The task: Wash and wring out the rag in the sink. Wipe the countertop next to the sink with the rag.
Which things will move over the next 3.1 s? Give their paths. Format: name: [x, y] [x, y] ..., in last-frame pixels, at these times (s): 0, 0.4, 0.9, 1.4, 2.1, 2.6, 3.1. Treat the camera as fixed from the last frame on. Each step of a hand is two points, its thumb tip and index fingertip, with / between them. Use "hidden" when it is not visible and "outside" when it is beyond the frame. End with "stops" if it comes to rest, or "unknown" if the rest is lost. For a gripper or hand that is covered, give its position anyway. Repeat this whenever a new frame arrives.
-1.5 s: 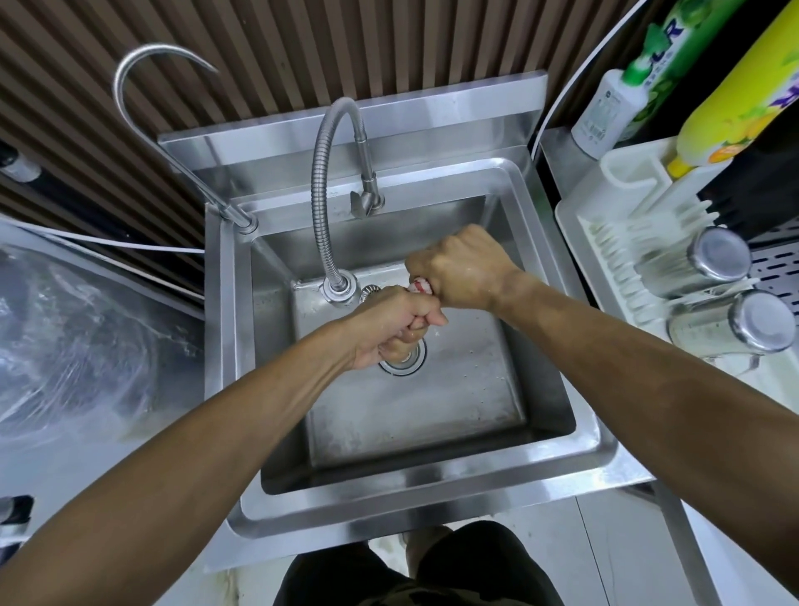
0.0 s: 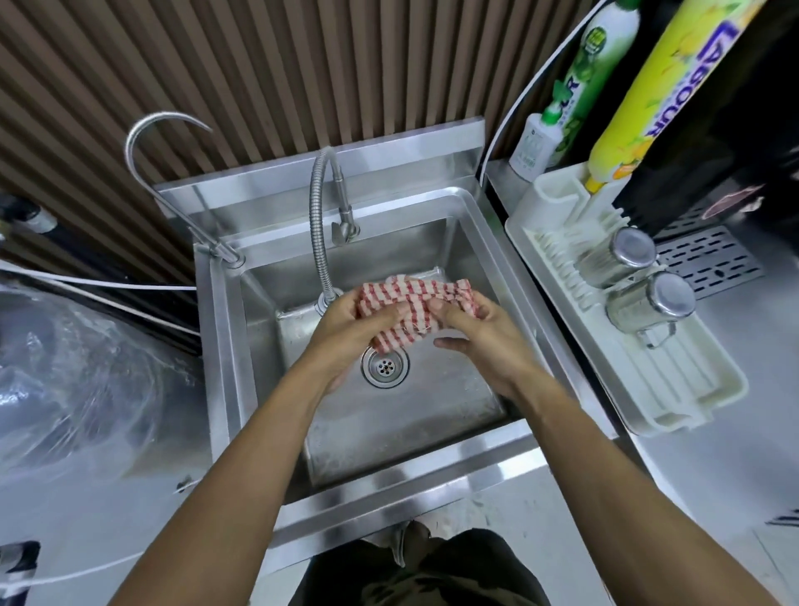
red and white checkered rag: [412, 306] [456, 333] [688, 487] outside [694, 471] [682, 465] [694, 460]
left hand: [409, 313]/[401, 297] [455, 319]/[450, 295] [642, 453]/[703, 458] [780, 468]/outside [682, 500]/[680, 451] [634, 485]/[647, 443] [633, 490]/[642, 450]
right hand: [429, 311]/[433, 301] [479, 343]/[481, 322] [755, 541]/[762, 522] outside [693, 497]/[688, 449] [695, 498]/[682, 455] [700, 499]/[693, 459]

